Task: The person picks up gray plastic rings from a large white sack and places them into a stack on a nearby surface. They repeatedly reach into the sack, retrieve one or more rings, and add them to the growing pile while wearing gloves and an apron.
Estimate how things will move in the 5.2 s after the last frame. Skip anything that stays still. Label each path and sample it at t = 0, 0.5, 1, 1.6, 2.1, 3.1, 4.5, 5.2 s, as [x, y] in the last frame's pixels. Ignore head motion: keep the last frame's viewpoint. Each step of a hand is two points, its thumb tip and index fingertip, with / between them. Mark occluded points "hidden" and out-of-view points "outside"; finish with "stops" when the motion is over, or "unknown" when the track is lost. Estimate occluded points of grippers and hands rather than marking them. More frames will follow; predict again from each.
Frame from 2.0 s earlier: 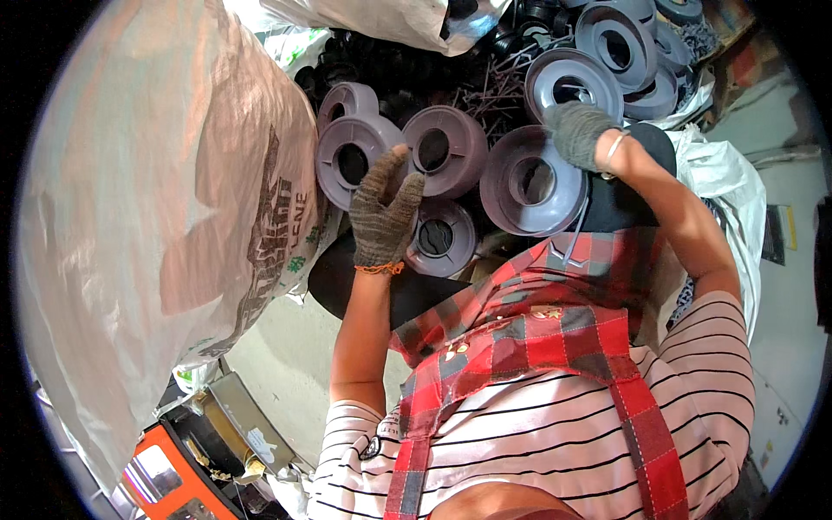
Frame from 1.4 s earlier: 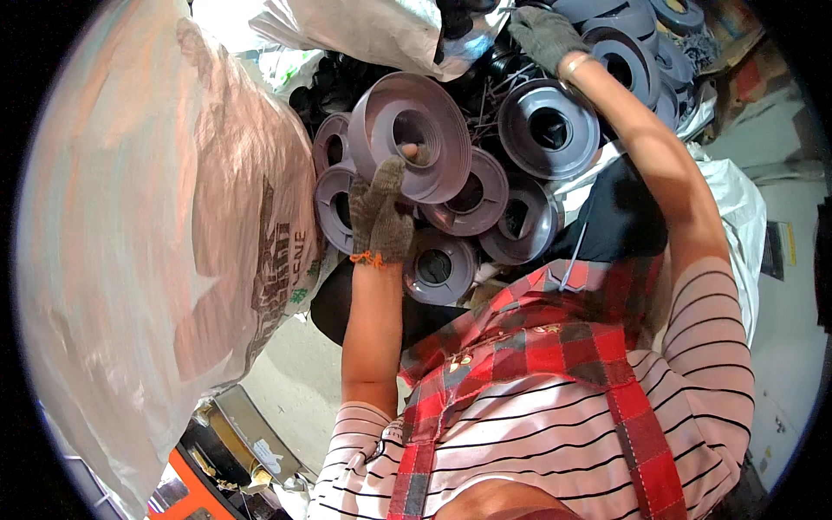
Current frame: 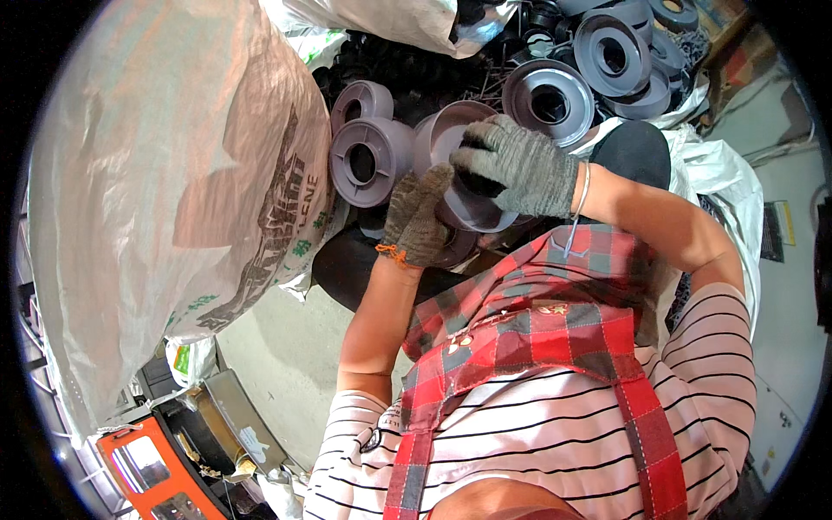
gray plastic ring: [468, 166] [461, 156] [455, 124] hidden hidden [452, 118] stops
gray plastic ring: [549, 104] [549, 104] [556, 187] [448, 122] [473, 118] [475, 162] [409, 57] [418, 55]
gray plastic ring: [612, 55] [612, 55] [612, 55] [612, 55] [612, 55] [612, 55] [611, 66] [462, 80]
black threaded cap: [478, 172] [481, 159] [454, 123] hidden hidden hidden [457, 112] [457, 112]
black threaded cap: hidden hidden hidden hidden [484, 121] [486, 165] [397, 61] [407, 59]
left hand: [453, 207]/[444, 170] [469, 201]/[438, 156] [450, 160]/[434, 127] [399, 137]/[420, 130] [470, 174]/[453, 139] [464, 187]/[446, 158] [468, 165]/[436, 113] [422, 136]/[434, 126]
right hand: [496, 194]/[457, 154] [486, 192]/[480, 165] [585, 147]/[581, 136] [557, 55]/[552, 46] [494, 142]/[490, 87] [496, 192]/[483, 131] [568, 72]/[567, 61] [563, 62]/[559, 55]

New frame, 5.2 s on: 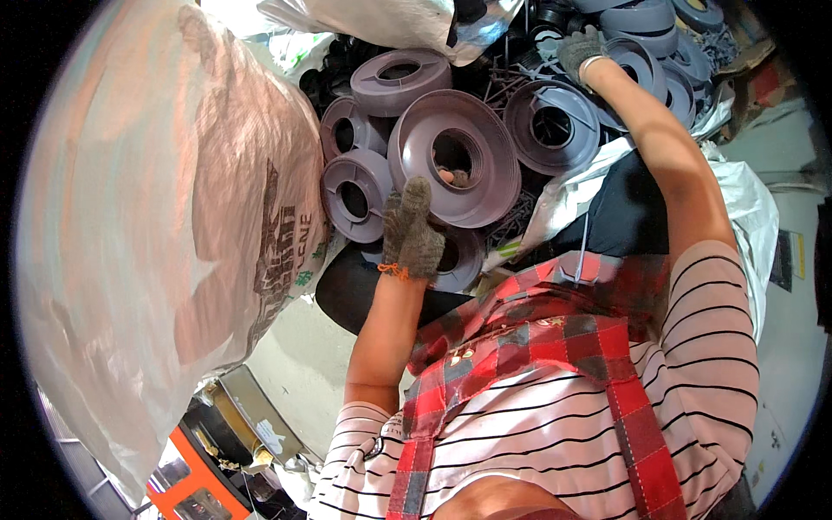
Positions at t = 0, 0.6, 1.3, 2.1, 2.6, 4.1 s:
gray plastic ring: [553, 126] [553, 126] [553, 126] [553, 126] [538, 98] [512, 170]
gray plastic ring: [455, 157] [438, 231] [486, 275] [398, 171] hidden hidden
black threaded cap: hidden [525, 54] [494, 212] [376, 125] hidden hidden
left hand: [416, 179]/[429, 159] [407, 191]/[428, 176] [459, 248]/[454, 208] [435, 194]/[391, 143] [546, 163]/[515, 109] [507, 199]/[501, 172]
right hand: [574, 61]/[569, 52] [526, 41]/[526, 29] [521, 234]/[475, 175] [563, 86]/[559, 73] [576, 67]/[551, 42] [537, 199]/[524, 124]

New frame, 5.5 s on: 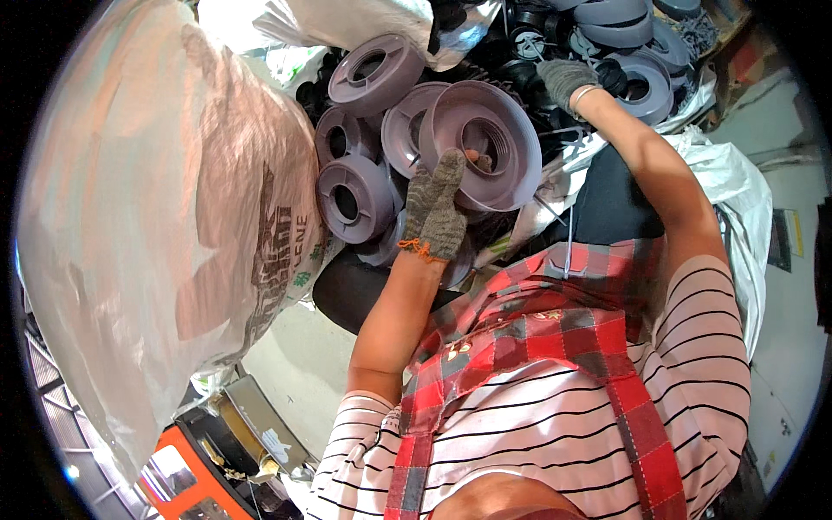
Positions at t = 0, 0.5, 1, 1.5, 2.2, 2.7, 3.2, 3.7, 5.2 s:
gray plastic ring: [481, 146] [497, 150] [471, 168] [479, 154] [465, 152] [345, 120] stops
gray plastic ring: [637, 88] [637, 88] [637, 88] [637, 88] [637, 88] [644, 84] [499, 149] [496, 160] [543, 125]
black threaded cap: hidden hidden [537, 91] [496, 147] [495, 148] [333, 120] stops
black threaded cap: hidden hidden [616, 87] [616, 87] [616, 87] [611, 69] [543, 109] [517, 163] hidden
left hand: [458, 150]/[471, 145] [465, 163]/[470, 140] [445, 186]/[448, 163] [457, 177]/[461, 156] [509, 228]/[479, 163] [464, 178]/[417, 125] [471, 134]/[483, 126] [474, 175]/[479, 153] [512, 231]/[490, 170]
right hand: [553, 72]/[550, 67] [551, 85]/[555, 70] [545, 83]/[546, 77] [496, 174]/[497, 101] [492, 179]/[488, 114] [612, 102]/[611, 76] [541, 168]/[546, 118] [524, 181]/[517, 113] [519, 153]/[497, 145]

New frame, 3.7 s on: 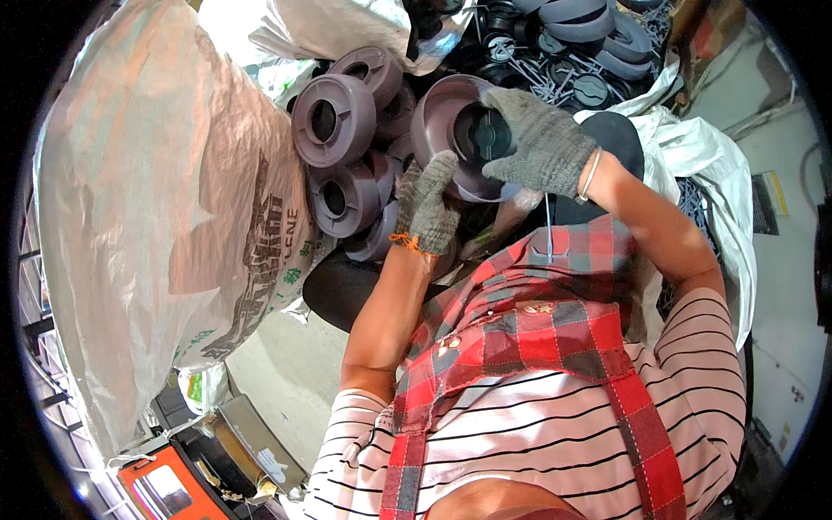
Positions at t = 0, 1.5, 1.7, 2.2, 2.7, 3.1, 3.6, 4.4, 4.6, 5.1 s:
gray plastic ring: [465, 136] [498, 114] stops
gray plastic ring: hidden [464, 138] [480, 152] [474, 139] [436, 139] stops
gray plastic ring: hidden hidden hidden hidden hidden hidden [446, 134] [458, 145] [457, 142] [419, 115]
black threaded cap: [482, 134] hidden hidden hidden [504, 119] stops
black threaded cap: hidden [505, 159] [525, 154] [502, 131] [424, 135] hidden hidden hidden hidden hidden
black threaded cap: hidden hidden hidden hidden hidden hidden hidden [469, 145] [470, 140] [416, 133]
left hand: [448, 155]/[453, 139] [488, 208]/[464, 154] [469, 205]/[469, 168] [483, 203]/[455, 136] [469, 184]/[440, 134] [433, 144]/[419, 121] [400, 144]/[417, 127] [434, 164]/[438, 140] [449, 167]/[446, 138] [437, 176]/[377, 116]
right hand: [496, 161]/[484, 100] [488, 134]/[469, 132] [491, 132]/[474, 143] [492, 158]/[482, 115] [515, 0]/outside [520, 7]/outside [585, 101]/[587, 81] [489, 168]/[458, 107] [481, 172]/[460, 104] [468, 106]/[447, 91]

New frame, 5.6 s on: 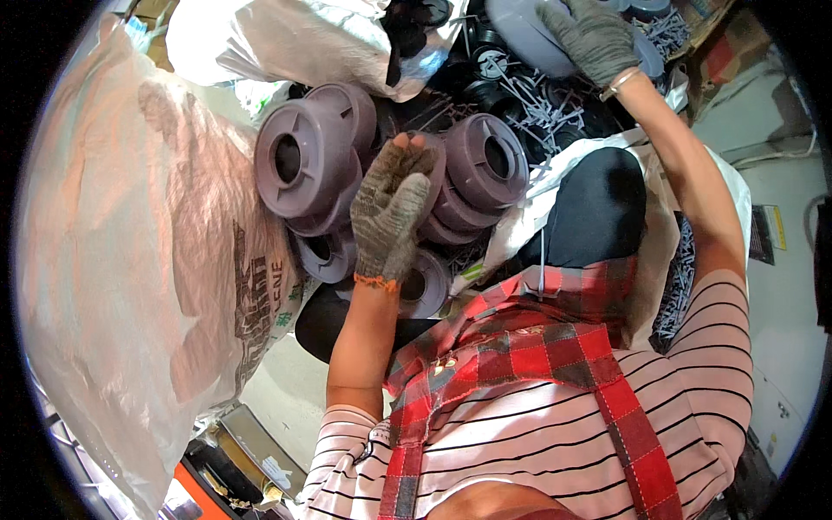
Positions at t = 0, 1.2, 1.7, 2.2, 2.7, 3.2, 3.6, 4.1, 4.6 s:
gray plastic ring: [536, 29] [452, 173] [438, 184] [352, 159] [356, 148] [361, 141] stops
gray plastic ring: hidden hidden hidden hidden hidden [517, 260] [480, 161] [464, 135] [481, 170]
black threaded cap: hidden [467, 156] [466, 165] [323, 132] [354, 136] [362, 135] stops
left hand: [427, 180]/[399, 132] [432, 203]/[432, 173] [451, 241]/[428, 183] [410, 223]/[374, 174] [400, 207]/[384, 163] [398, 199]/[389, 167] [443, 185]/[460, 160] [453, 146]/[451, 126] [462, 199]/[462, 167]
right hand: [543, 20]/outside [470, 197]/[461, 122] [476, 212]/[454, 156] [516, 204]/[502, 192] [520, 273]/[521, 265] [555, 272]/[551, 249] [537, 190]/[535, 152] [583, 89]/[591, 68] [511, 202]/[496, 118]

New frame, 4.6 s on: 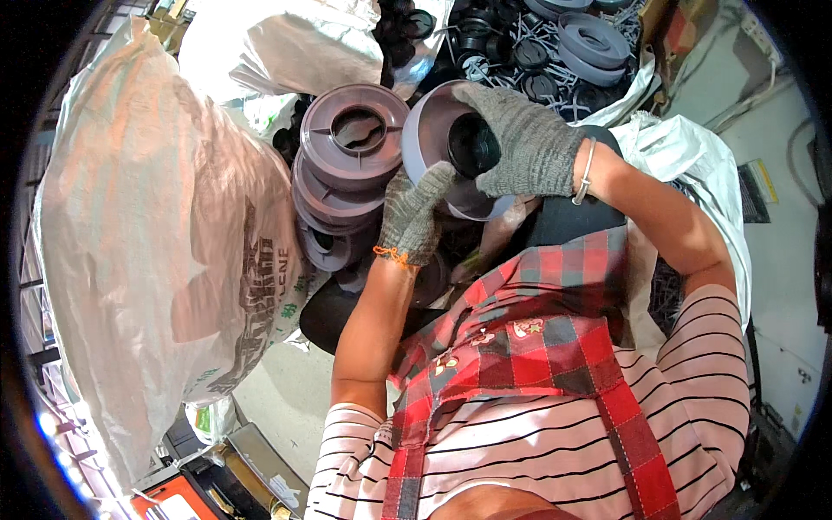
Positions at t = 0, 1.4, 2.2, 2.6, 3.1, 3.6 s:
gray plastic ring: [462, 149] [505, 136] [510, 136] [501, 127] [410, 50] [439, 55]
gray plastic ring: [594, 39] [594, 39] [594, 39] [594, 39] [594, 39] [497, 82]
black threaded cap: [474, 144] [522, 135] [523, 133] [521, 125] [404, 39] hidden
left hand: [441, 162]/[442, 144] [505, 145]/[496, 128] [501, 129]/[502, 113] [506, 136]/[502, 118] [476, 87]/[430, 30] [484, 84]/[489, 87]
right hand: [487, 168]/[464, 98] [534, 162]/[512, 99] [537, 160]/[514, 103] [520, 158]/[513, 94] [543, 73]/[551, 46] [532, 106]/[523, 72]

